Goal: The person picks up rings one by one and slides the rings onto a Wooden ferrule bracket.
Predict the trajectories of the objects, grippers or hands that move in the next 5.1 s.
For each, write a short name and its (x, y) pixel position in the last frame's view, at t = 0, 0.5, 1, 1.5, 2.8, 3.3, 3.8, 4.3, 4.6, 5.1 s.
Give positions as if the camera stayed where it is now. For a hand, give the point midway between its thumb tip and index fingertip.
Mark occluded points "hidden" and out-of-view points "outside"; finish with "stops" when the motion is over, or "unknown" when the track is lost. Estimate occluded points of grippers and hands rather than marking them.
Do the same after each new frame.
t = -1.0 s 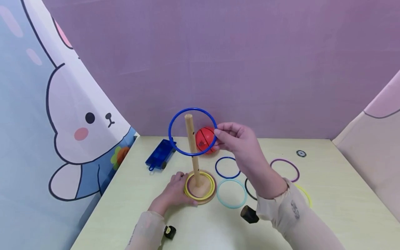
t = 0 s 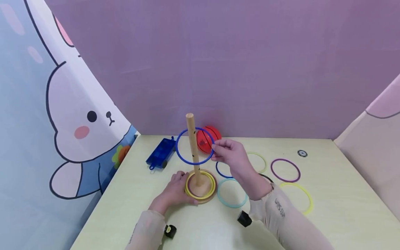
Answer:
dark blue ring: (196, 146) (199, 177) (201, 182) stops
light blue ring: (233, 193) (233, 193) (233, 193) (233, 193) (233, 197) (235, 200) (226, 196) (209, 192) (202, 189) (196, 176)
right hand: (211, 146) (212, 175) (215, 180) (238, 186) (248, 195) (248, 196) (238, 189) (222, 185) (216, 182) (212, 172)

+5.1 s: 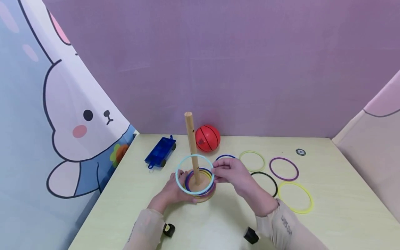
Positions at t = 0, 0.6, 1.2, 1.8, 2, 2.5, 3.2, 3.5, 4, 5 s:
light blue ring: (195, 174) (187, 151) (188, 127) (192, 150) (194, 163) (200, 180) (199, 183) stops
right hand: (211, 170) (208, 149) (208, 128) (208, 151) (209, 163) (213, 178) (230, 170) (236, 169) (235, 173) (237, 169)

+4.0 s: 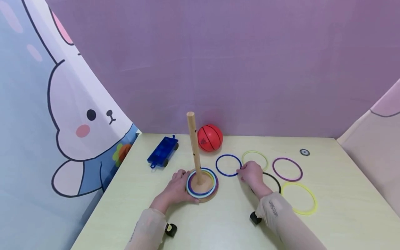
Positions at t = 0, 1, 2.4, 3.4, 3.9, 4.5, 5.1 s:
dark blue ring: (229, 165) (229, 170) (206, 180) (194, 125) (198, 157) (202, 180) (202, 181)
right hand: (238, 173) (240, 169) (218, 170) (215, 119) (212, 150) (215, 173) (249, 172)

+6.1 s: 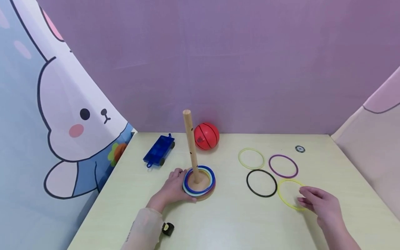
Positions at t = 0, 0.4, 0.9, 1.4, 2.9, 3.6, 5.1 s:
yellow ring: (294, 194) (294, 194) (295, 195) (296, 198) (213, 186) (197, 178) (197, 136)
right hand: (300, 190) (310, 196) (313, 200) (311, 204) (226, 180) (212, 171) (214, 133)

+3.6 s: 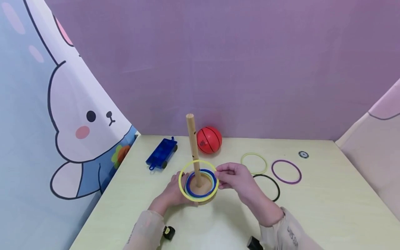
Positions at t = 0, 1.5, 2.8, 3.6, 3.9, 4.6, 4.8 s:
yellow ring: (199, 181) (199, 138) (201, 183) stops
right hand: (214, 174) (216, 135) (233, 180) (272, 189) (280, 191) (280, 195) (279, 196)

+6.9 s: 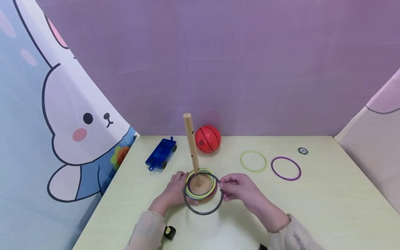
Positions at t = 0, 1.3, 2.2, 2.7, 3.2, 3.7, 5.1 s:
black ring: (203, 193) (198, 152) (202, 185) stops
purple ring: (286, 168) (286, 168) (286, 168) (286, 168) (286, 168) (286, 168) (230, 200)
right hand: (217, 187) (213, 151) (224, 180) (262, 180) (294, 183) (296, 182) (242, 195)

